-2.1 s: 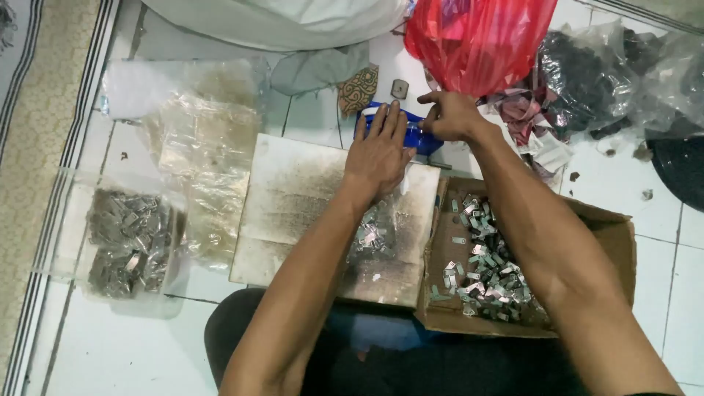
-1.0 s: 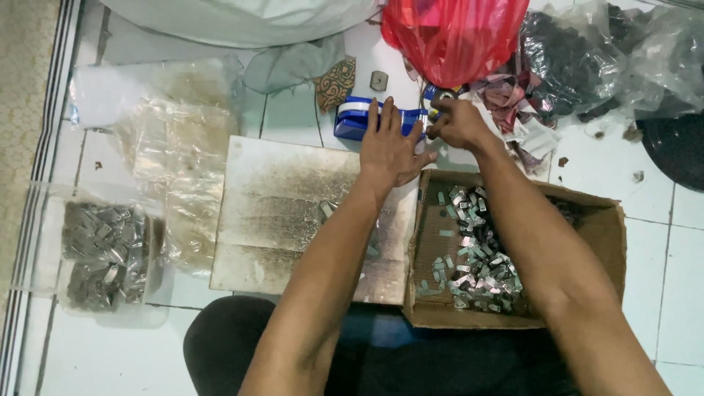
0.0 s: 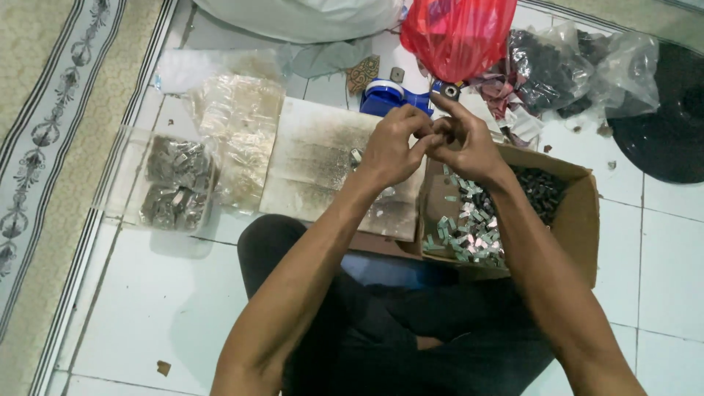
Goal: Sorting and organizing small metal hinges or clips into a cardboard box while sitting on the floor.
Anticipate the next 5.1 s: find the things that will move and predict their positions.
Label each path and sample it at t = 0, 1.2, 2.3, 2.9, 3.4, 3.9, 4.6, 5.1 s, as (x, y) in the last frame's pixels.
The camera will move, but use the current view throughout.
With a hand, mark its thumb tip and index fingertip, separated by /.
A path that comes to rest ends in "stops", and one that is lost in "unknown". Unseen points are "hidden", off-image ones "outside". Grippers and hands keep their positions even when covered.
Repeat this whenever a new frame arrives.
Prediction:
small clear bag of metal clips: (366, 176) (366, 176) (386, 175) (375, 200) stops
left hand: (435, 138)/(431, 139) (363, 133)/(336, 117) (366, 166)/(373, 162) (370, 214)/(352, 196) (363, 201)/(356, 201) (359, 198)/(352, 203) stops
right hand: (426, 152)/(430, 97) (434, 136)/(432, 139) (406, 170)/(421, 144) (394, 203)/(417, 178) (394, 198)/(411, 174) (389, 196)/(407, 175) (382, 204)/(391, 200) (378, 204)/(384, 191)

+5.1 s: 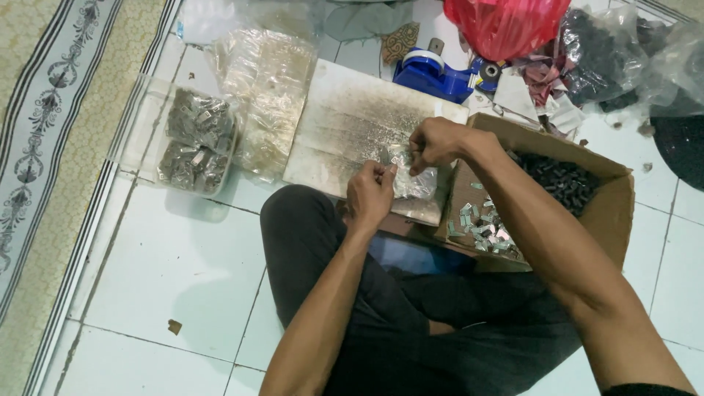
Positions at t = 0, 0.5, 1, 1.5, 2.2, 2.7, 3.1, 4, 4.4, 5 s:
small clear bag of metal clips: (410, 174) (413, 175) (409, 176) (410, 179) (412, 176) (423, 172) (432, 169) (411, 155) (223, 215) (143, 230)
left hand: (394, 169)/(384, 174) (407, 178)/(386, 174) (409, 183)/(384, 174) (410, 186)/(384, 175) (402, 185)/(402, 145) (408, 195)/(404, 159) (406, 172)/(396, 162) (415, 164)/(396, 137) (289, 148)/(277, 153) (203, 197)/(186, 200)
right hand: (413, 179)/(420, 167) (410, 174)/(411, 163) (410, 160)/(414, 151) (411, 162)/(415, 150) (403, 167)/(411, 133) (410, 187)/(418, 156) (439, 174)/(438, 168) (422, 146)/(436, 131) (309, 159)/(304, 137) (235, 185)/(244, 162)

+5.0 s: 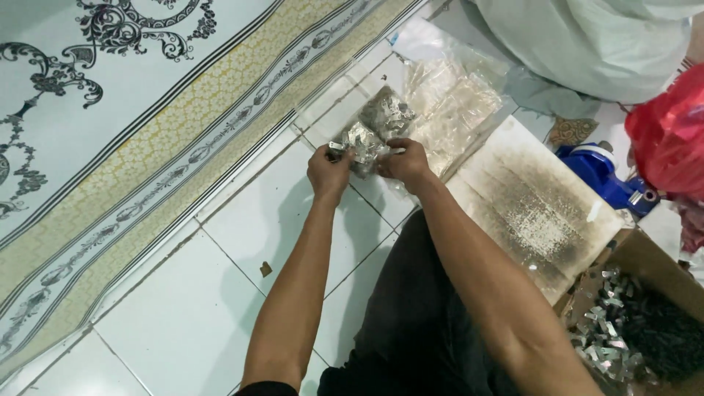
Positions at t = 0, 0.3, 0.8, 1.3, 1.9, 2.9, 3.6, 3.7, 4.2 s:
small clear bag of metal clips: (361, 146) (359, 148) (357, 151) (317, 99) stops
clear plastic tub filled with bagged clips: (374, 130) (374, 130) (374, 130) (376, 126) (381, 118) (354, 111) (331, 90) stops
empty clear plastic tub: (333, 103) (333, 103) (333, 103) (340, 77) (391, 81) (427, 110) (388, 119) (377, 127) (367, 132)
left hand: (351, 153)/(333, 148) (347, 152)/(325, 143) (325, 140)/(319, 146) (322, 114)/(329, 118) (357, 118)/(356, 126) (362, 146)/(359, 147) (331, 125)/(333, 133) (344, 144)/(330, 159) (355, 164)/(346, 162)
right hand: (378, 158)/(390, 144) (377, 157)/(386, 147) (383, 158)/(394, 148) (392, 147)/(409, 146) (399, 109)/(389, 116) (430, 125)/(431, 127) (399, 145)/(422, 134) (390, 152)/(409, 144) (384, 154)/(402, 145)

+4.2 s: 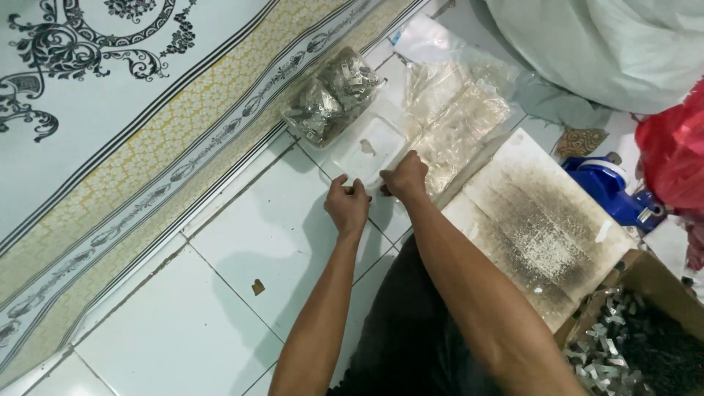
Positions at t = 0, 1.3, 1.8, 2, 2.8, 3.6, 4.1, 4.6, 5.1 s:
empty clear plastic tub: (368, 145) (354, 140) stops
handful of small metal clips: hidden hidden hidden hidden hidden (583, 390) (602, 391) outside (597, 395)
left hand: (355, 184)/(345, 179) (505, 230)/(503, 216) (586, 371)/(584, 356) (583, 381)/(584, 370) (554, 385)/(562, 363) (574, 378)/(566, 373) (595, 366)/(588, 369) (586, 370)/(589, 375) (585, 355)/(582, 366)
right hand: (386, 172)/(406, 163) (534, 249)/(550, 236) (606, 393)/(609, 378) outside/(600, 372) (563, 394)/(569, 377) outside/(574, 387) (628, 390)/(619, 385) outside/(620, 388) (639, 393)/(616, 386)

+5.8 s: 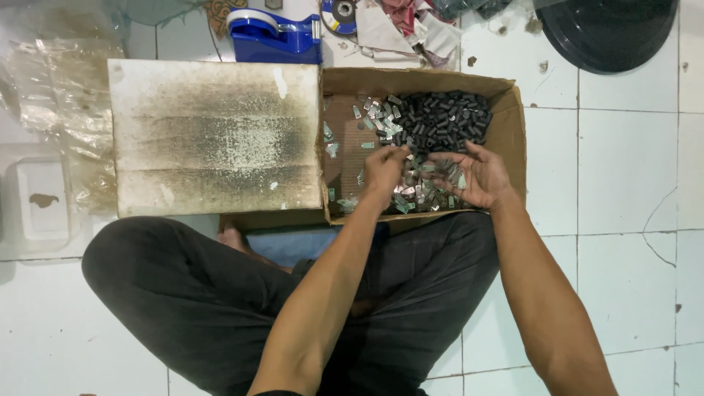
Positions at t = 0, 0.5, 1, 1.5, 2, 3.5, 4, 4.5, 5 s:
handful of small metal clips: (449, 179) (449, 186) (442, 182) (422, 166) (322, 142) (238, 145) stops
left hand: (405, 149)/(408, 153) (436, 183)/(442, 180) (440, 158)/(434, 154) (369, 134)/(402, 139) (237, 133)/(283, 113) (346, 165)/(348, 157) (379, 186)/(382, 183) (377, 197)/(373, 194) (394, 190)/(396, 166)
right hand: (469, 138)/(432, 154) (474, 133)/(426, 167) (468, 130)/(422, 171) (495, 128)/(433, 147) (372, 124)/(325, 123) (404, 159)/(403, 146) (401, 202)/(401, 191) (393, 203)/(397, 193) (418, 178)/(417, 163)

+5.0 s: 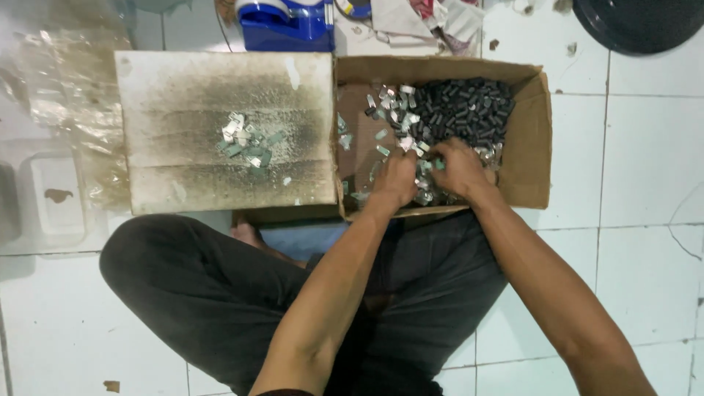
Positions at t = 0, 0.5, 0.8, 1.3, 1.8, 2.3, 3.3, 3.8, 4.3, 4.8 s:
handful of small metal clips: hidden hidden (426, 187) (427, 185) (418, 184) (418, 183) (421, 179) (427, 167) (427, 159) (411, 151)
left hand: (408, 184)/(410, 159) (407, 196)/(410, 185) (410, 197)/(410, 185) (423, 184)/(424, 180) (426, 162)/(422, 169) (422, 178)/(421, 173) (414, 193)/(418, 167) (410, 173)/(411, 156) (394, 134)/(421, 147) (397, 126)/(422, 121)
right hand: (433, 171)/(432, 154) (432, 200)/(427, 180) (425, 199)/(424, 189) (434, 178)/(434, 173) (431, 177)/(433, 169) (441, 167)/(435, 166) (435, 159)/(435, 161) (460, 130)/(432, 147) (475, 134)/(446, 133) (481, 145)/(445, 123)

